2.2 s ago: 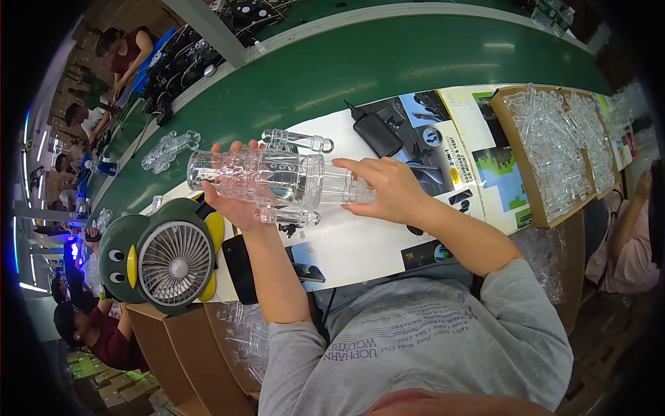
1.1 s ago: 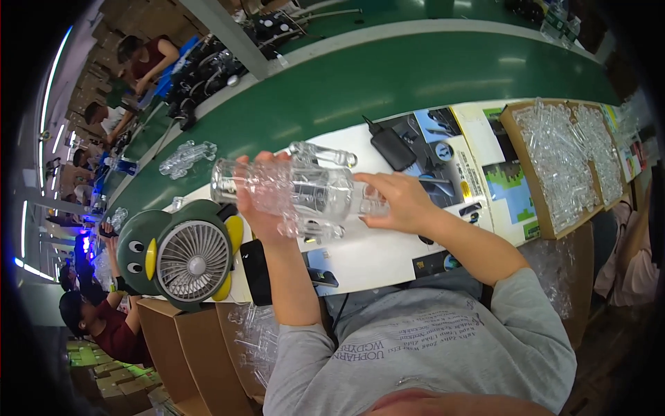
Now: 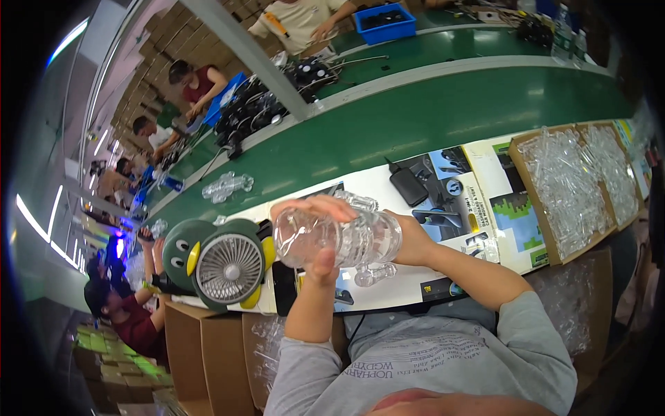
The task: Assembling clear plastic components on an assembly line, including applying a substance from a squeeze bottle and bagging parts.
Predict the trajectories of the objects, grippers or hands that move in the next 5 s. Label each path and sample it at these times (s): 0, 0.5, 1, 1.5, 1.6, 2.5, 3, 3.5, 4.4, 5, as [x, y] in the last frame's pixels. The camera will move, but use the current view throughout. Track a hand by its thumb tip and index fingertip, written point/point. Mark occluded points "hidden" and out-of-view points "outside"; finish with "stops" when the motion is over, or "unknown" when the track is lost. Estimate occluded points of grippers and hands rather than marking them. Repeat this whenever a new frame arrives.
clear plastic nutcracker figure: [343, 238] [357, 218] [366, 208] [361, 218] [359, 219] [333, 262] [332, 262] [338, 260] [310, 153] [286, 171]
left hand: [329, 252]/[305, 197] [301, 242]/[274, 183] [170, 225]/[168, 231] [168, 229]/[168, 231] [168, 228]/[168, 230] [343, 285]/[312, 246] [335, 282]/[297, 245] [353, 283]/[309, 241] [340, 152]/[338, 131] [358, 170]/[359, 144]
right hand: [373, 255]/[372, 225] [374, 251]/[372, 218] [378, 242]/[375, 217] [374, 252]/[374, 222] [373, 252]/[374, 221] [371, 263]/[370, 237] [376, 258]/[374, 235] [372, 256]/[366, 222] [384, 224]/[375, 220] [387, 227]/[378, 223]

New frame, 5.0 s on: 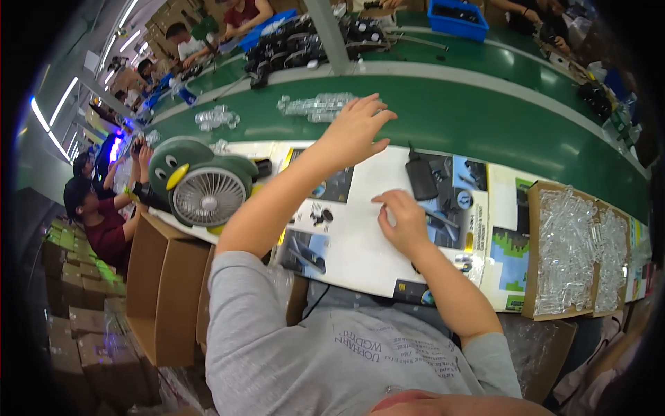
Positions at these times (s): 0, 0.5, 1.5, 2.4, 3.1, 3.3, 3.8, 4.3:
left hand: [378, 143]/[390, 118] [236, 294]/[234, 287] [186, 241]/[182, 239] [209, 254]/[211, 251] [289, 280]/[266, 262] [292, 278]/[269, 256] [271, 276]/[241, 263] [267, 276]/[238, 262]
right hand: [386, 210]/[379, 202] [384, 212]/[377, 205] [389, 209]/[381, 204] [392, 206]/[386, 201] [391, 209]/[384, 202] [388, 208]/[382, 203] [391, 210]/[388, 199] [540, 388]/[567, 375]

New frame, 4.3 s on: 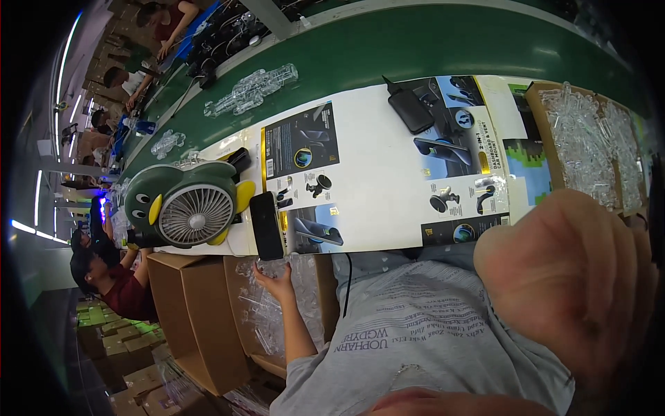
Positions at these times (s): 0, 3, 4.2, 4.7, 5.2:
clear plastic leg piece: [270, 270] [264, 270] [314, 140] [319, 153] [313, 161]
clear plastic leg piece: hidden [256, 271] [306, 158] [279, 148] [287, 156]
left hand: [287, 265]/[253, 263] [282, 272]/[248, 274] [316, 138]/[281, 111] [298, 163]/[259, 141] [285, 190]/[270, 175]

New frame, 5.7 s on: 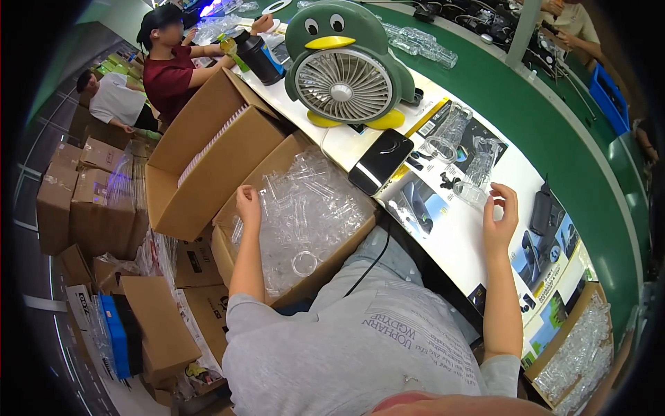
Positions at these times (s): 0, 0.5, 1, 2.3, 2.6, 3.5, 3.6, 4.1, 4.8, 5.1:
clear plastic leg piece: hidden hidden hidden [292, 161] [287, 157] [531, 193] [527, 195] [505, 181] [492, 181] [492, 181]
clear plastic leg piece: hidden hidden hidden hidden [251, 177] [505, 223] [505, 206] [479, 116] [465, 135] [465, 135]
left hand: [253, 187]/[252, 188] [278, 187]/[264, 185] [277, 172]/[275, 166] [293, 166]/[296, 166] [252, 179]/[264, 170] [496, 236]/[517, 210] [497, 211]/[515, 185] [477, 127]/[472, 85] [318, 193]/[324, 188] [315, 219]/[298, 184]
right hand: [493, 198]/[495, 186] [499, 199]/[501, 188] [497, 197]/[501, 186] [484, 199]/[492, 181] [483, 200]/[490, 183] [538, 195]/[539, 179] [527, 192]/[535, 181] [485, 189]/[513, 173] [484, 196]/[500, 174] [489, 197]/[504, 177]

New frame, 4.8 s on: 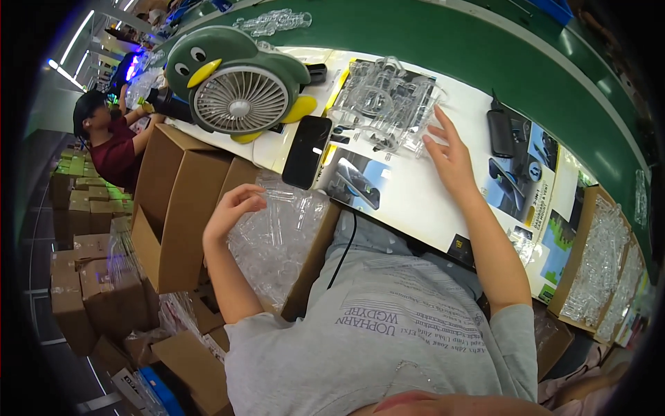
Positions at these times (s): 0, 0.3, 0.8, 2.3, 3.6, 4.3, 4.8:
clear plastic leg piece: hidden hidden [261, 201] [335, 59] [327, 67] stops
left hand: [261, 207]/[268, 199] [287, 225]/[259, 199] [278, 226]/[248, 200] [354, 74]/[331, 27] [252, 185]/[240, 181] [267, 181]/[256, 177] [262, 186]/[251, 177]

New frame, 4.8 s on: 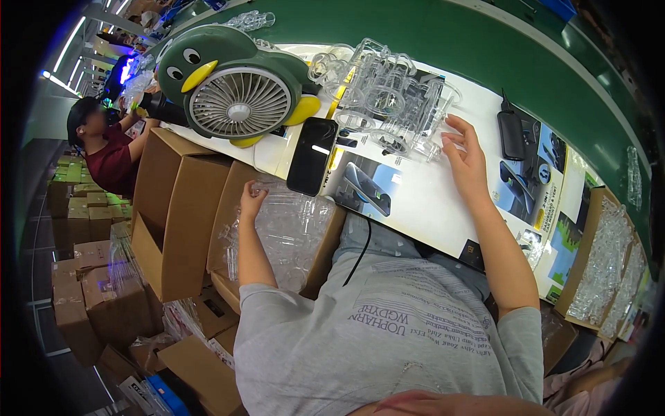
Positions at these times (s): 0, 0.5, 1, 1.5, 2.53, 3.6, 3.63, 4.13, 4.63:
clear plastic leg piece: hidden [275, 191] [256, 191] [316, 137] [457, 113] [469, 142] [467, 142] [453, 135] [453, 135]
clear plastic leg piece: hidden hidden [259, 211] [340, 187] [436, 153] [393, 142] [391, 143] [422, 206] [444, 197]
left hand: [266, 188]/[255, 179] [276, 181]/[268, 174] [234, 191]/[236, 172] [270, 173]/[265, 131] [420, 169]/[436, 155] [389, 158]/[395, 123] [385, 161]/[390, 123] [426, 238]/[453, 194] [446, 232]/[467, 194]

